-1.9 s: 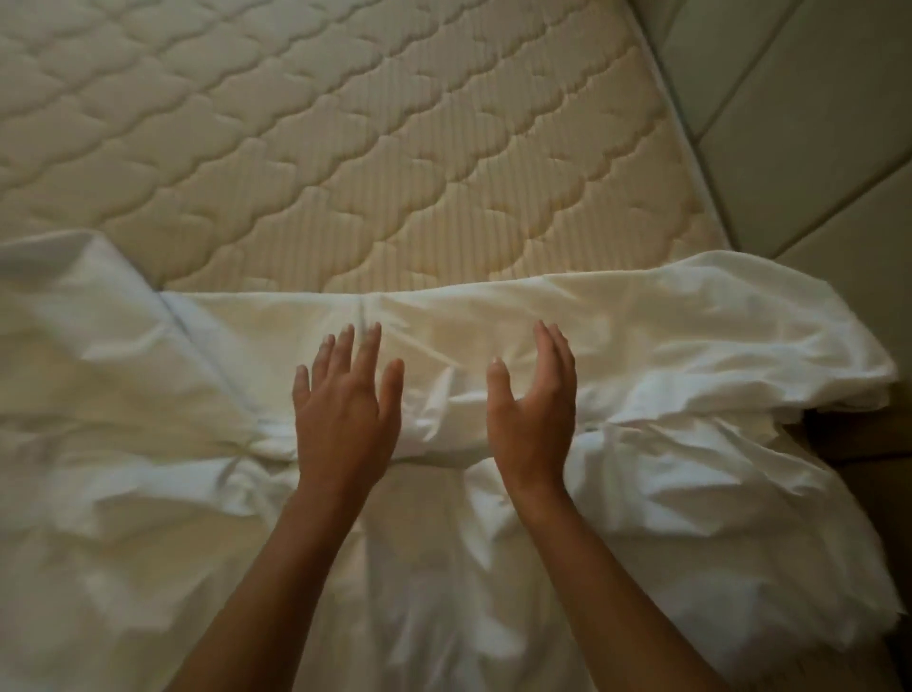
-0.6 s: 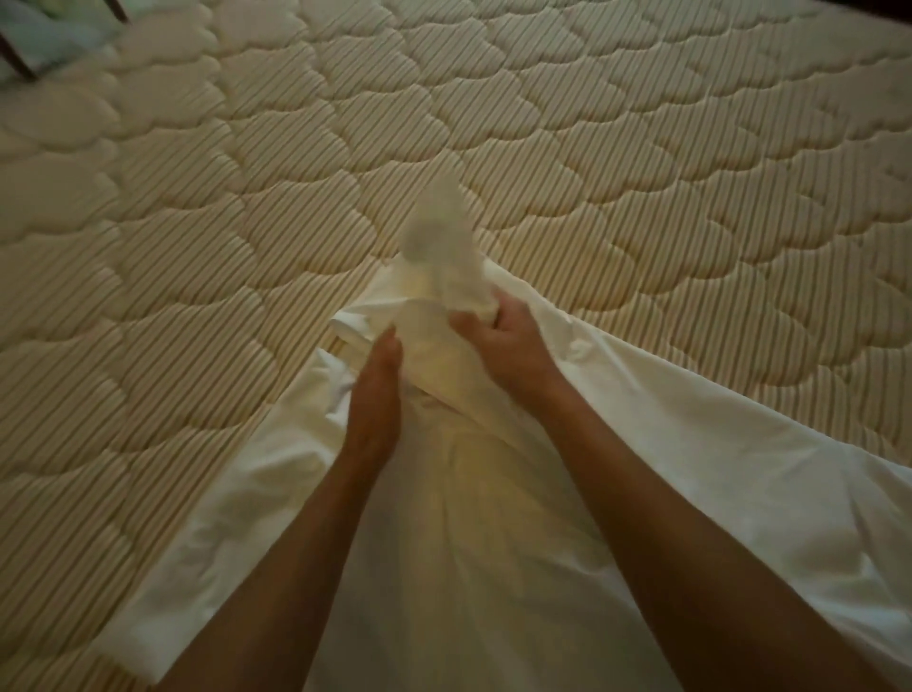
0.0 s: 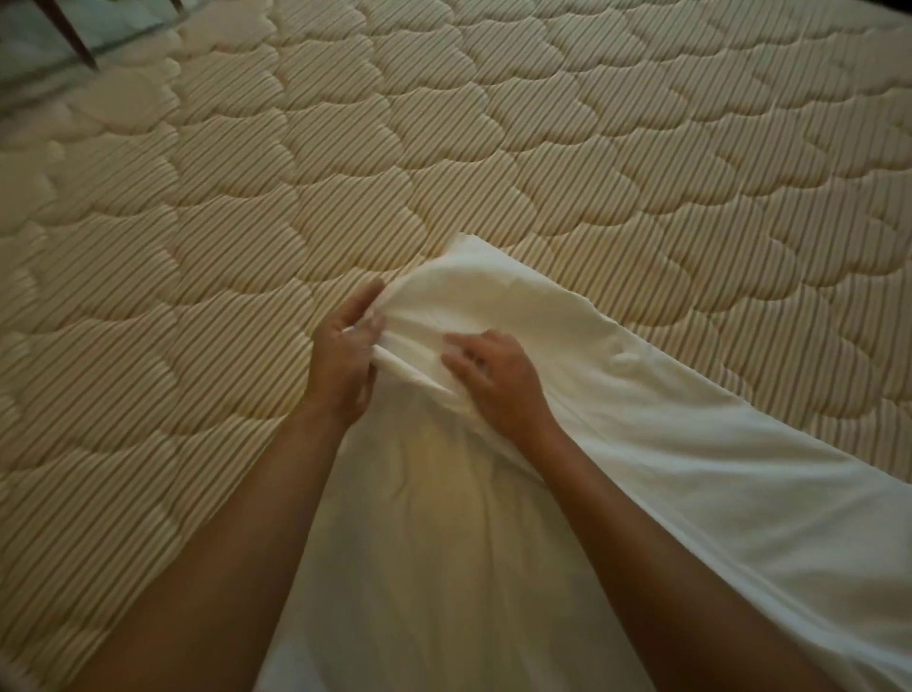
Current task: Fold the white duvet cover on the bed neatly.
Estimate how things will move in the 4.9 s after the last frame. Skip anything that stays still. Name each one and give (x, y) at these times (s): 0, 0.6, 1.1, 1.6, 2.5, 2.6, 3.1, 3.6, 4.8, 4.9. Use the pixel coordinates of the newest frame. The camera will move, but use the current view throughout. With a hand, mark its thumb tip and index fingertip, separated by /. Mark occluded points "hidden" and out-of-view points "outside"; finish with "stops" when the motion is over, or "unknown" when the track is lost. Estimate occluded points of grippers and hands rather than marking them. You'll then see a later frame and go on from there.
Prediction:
white duvet cover: (520, 521) (509, 494) (491, 490) (469, 497) (348, 422) (321, 413) (309, 400) (387, 437) (589, 556) (589, 556)
left hand: (384, 319)/(385, 290) (384, 336)/(372, 363) (345, 368)/(338, 393) (337, 366)/(331, 410) (154, 267)/(162, 304) (133, 264)/(141, 298) (156, 291)/(168, 329) (227, 292)/(183, 282) (862, 662)/(802, 597) outside/(883, 648)
right hand: (446, 351)/(444, 338) (486, 251)/(496, 260) (439, 275)/(440, 249) (352, 329)/(378, 334) (194, 216)/(241, 226) (173, 210)/(216, 217) (209, 234)/(230, 234) (328, 310)/(329, 310) outside outside

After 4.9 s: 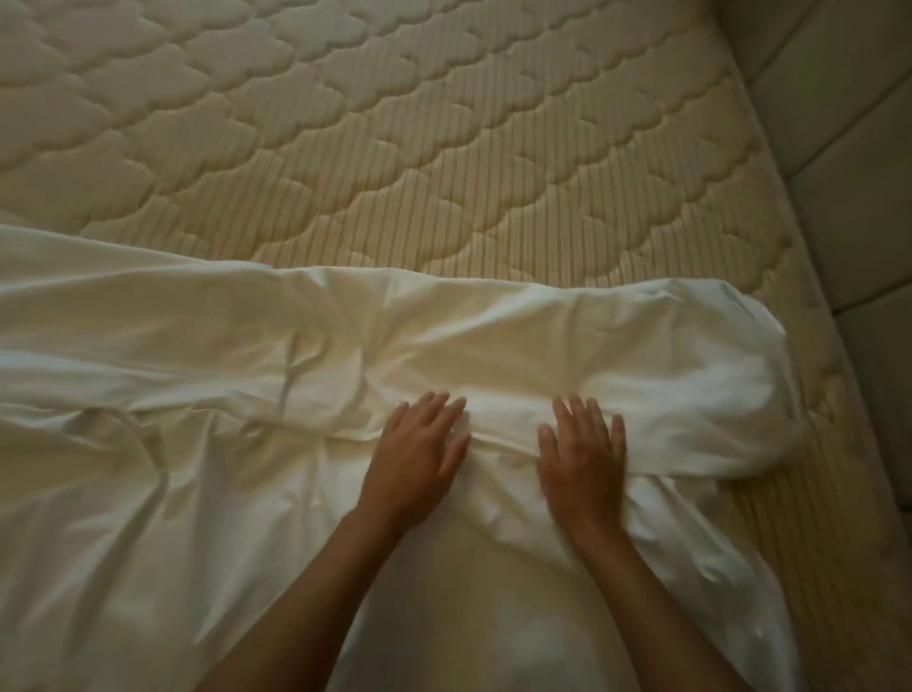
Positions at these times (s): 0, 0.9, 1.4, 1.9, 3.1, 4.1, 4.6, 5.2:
white duvet cover: (299, 449) (449, 460) (475, 454) (476, 454) (512, 455) (363, 407) (363, 407) (211, 516)
left hand: (466, 431)/(461, 402) (667, 502)/(660, 485) (704, 505)/(688, 476) (721, 518)/(687, 476) (770, 615)/(747, 575) (708, 632)/(666, 575) outside/(370, 690) outside
right hand: (546, 428)/(556, 409) (728, 490)/(727, 497) (744, 501)/(762, 517) (754, 522)/(735, 522) (812, 679)/outside (806, 674)/(788, 624) outside outside

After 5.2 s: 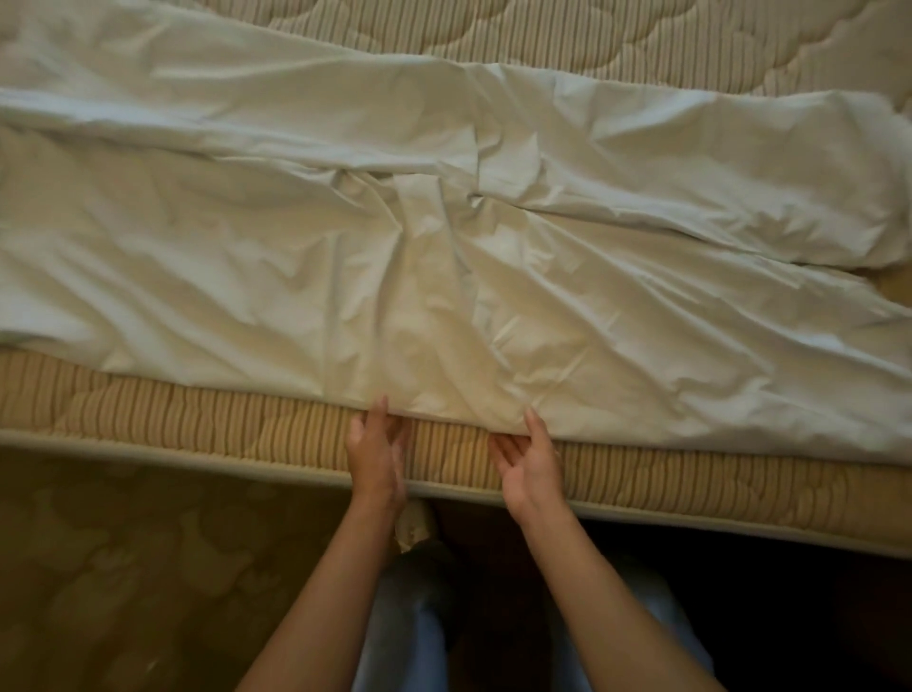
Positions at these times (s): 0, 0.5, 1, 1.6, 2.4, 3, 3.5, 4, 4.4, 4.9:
white duvet cover: (442, 243) (462, 247) (468, 217) (472, 239) (505, 244) (499, 232) (507, 239) (528, 229) (503, 232) (503, 232)
left hand: (384, 401)/(381, 395) (384, 293)/(375, 287) (408, 76)/(383, 79) (423, 72)/(440, 110) (539, 80)/(527, 80) (745, 109)/(727, 85) (778, 123)/(734, 121) (798, 82)/(779, 104) (751, 127)/(727, 106) (647, 103)/(618, 97)
right hand: (521, 409)/(516, 412) (539, 326)/(556, 313) (593, 123)/(606, 136) (554, 90)/(538, 110) (618, 95)/(617, 93) (805, 113)/(843, 91) (829, 157)/(886, 181) (891, 86)/outside (809, 138)/(819, 127) (708, 107)/(689, 109)

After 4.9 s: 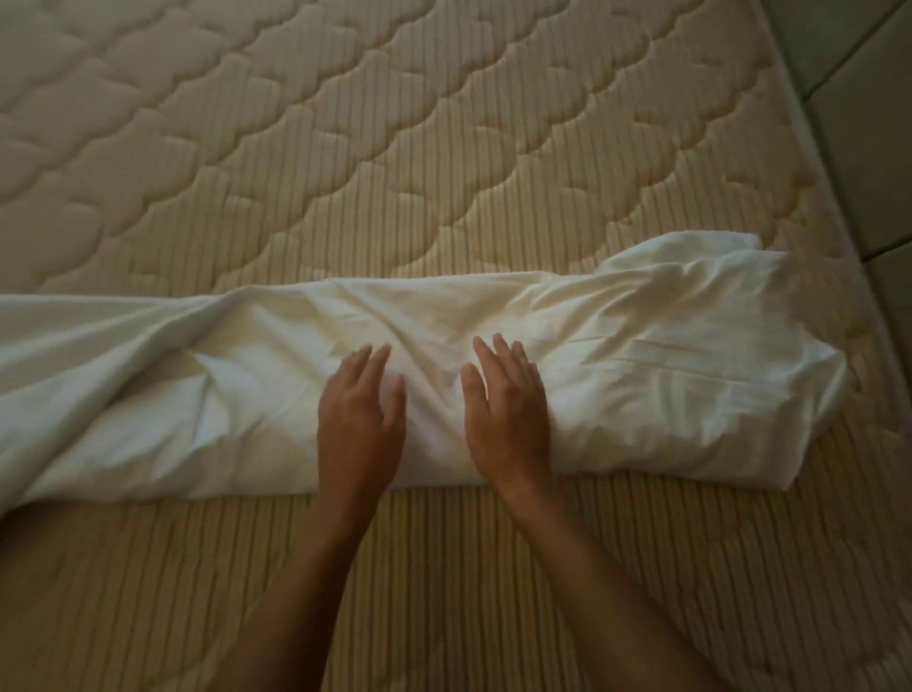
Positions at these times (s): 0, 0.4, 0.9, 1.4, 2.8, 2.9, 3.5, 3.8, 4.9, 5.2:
white duvet cover: (406, 385) (406, 385) (319, 372) (297, 371) (342, 389) (342, 389) (342, 389) (342, 389) (381, 408) (412, 401)
left hand: (395, 374)/(383, 345) (118, 496)/(124, 459) outside outside outside (43, 386)/(50, 357) (288, 416)/(297, 373) (375, 375)/(367, 348) (539, 338)/(523, 328) (608, 337)/(575, 309)
right hand: (469, 368)/(475, 337) (171, 458)/(213, 432) outside outside (46, 379)/(57, 341) (109, 381)/(127, 343) (384, 409)/(420, 379) (497, 359)/(518, 343) (652, 272)/(650, 281) (727, 323)/(788, 314)

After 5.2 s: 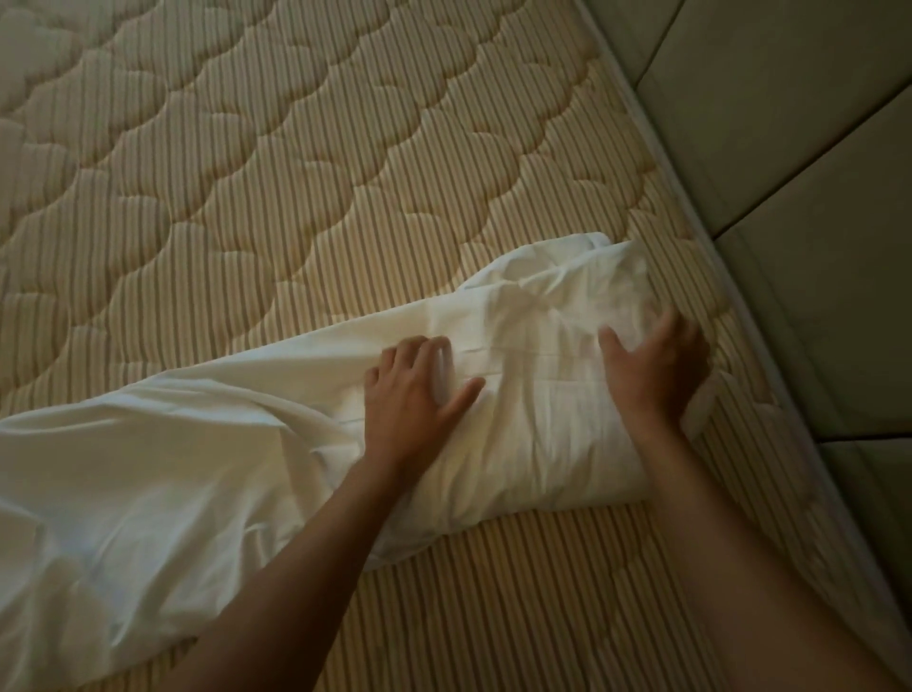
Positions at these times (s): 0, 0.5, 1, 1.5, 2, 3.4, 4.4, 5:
white duvet cover: (328, 457) (366, 428) (367, 419) (384, 411) (387, 418) (381, 431) (261, 483) (92, 532)
left hand: (476, 377)/(444, 347) (514, 295)/(493, 302) (504, 262)/(493, 281) (575, 318)/(565, 277) (593, 349)/(569, 311) (547, 356)/(512, 315) (411, 335)/(455, 318) (183, 449)/(257, 424)
right hand: (602, 333)/(658, 312) (635, 242)/(646, 280) (631, 258)/(635, 281) (682, 381)/(653, 377) (753, 342)/(734, 376) (630, 344)/(630, 360) (470, 339)/(474, 321) (235, 430)/(246, 428)

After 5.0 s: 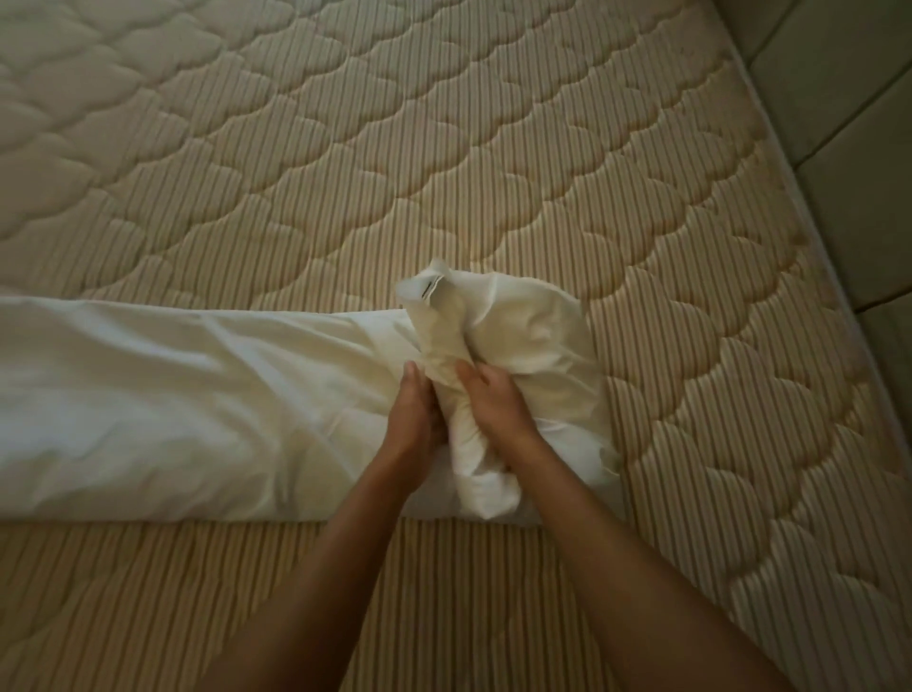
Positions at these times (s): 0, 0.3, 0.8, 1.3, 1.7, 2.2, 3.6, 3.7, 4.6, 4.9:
white duvet cover: (306, 414) (297, 413) (321, 418) (331, 412) (331, 412) (323, 417) (57, 419) (80, 417) (136, 415) (136, 415)
left hand: (413, 362)/(455, 362) (402, 325)/(440, 339) (387, 332)/(377, 331) (463, 370)/(437, 328) (464, 379)/(435, 335) (480, 399)/(457, 359) (211, 396)/(212, 371) (214, 407)/(198, 379) (264, 404)/(251, 363) (265, 395)/(261, 364)
right hand: (457, 358)/(449, 363) (503, 335)/(468, 346) (438, 401)/(415, 385) (522, 354)/(535, 322) (510, 362)/(537, 325) (562, 406)/(579, 408) (295, 372)/(287, 348) (332, 360)/(330, 332) (292, 350)/(321, 302) (300, 345)/(321, 306)

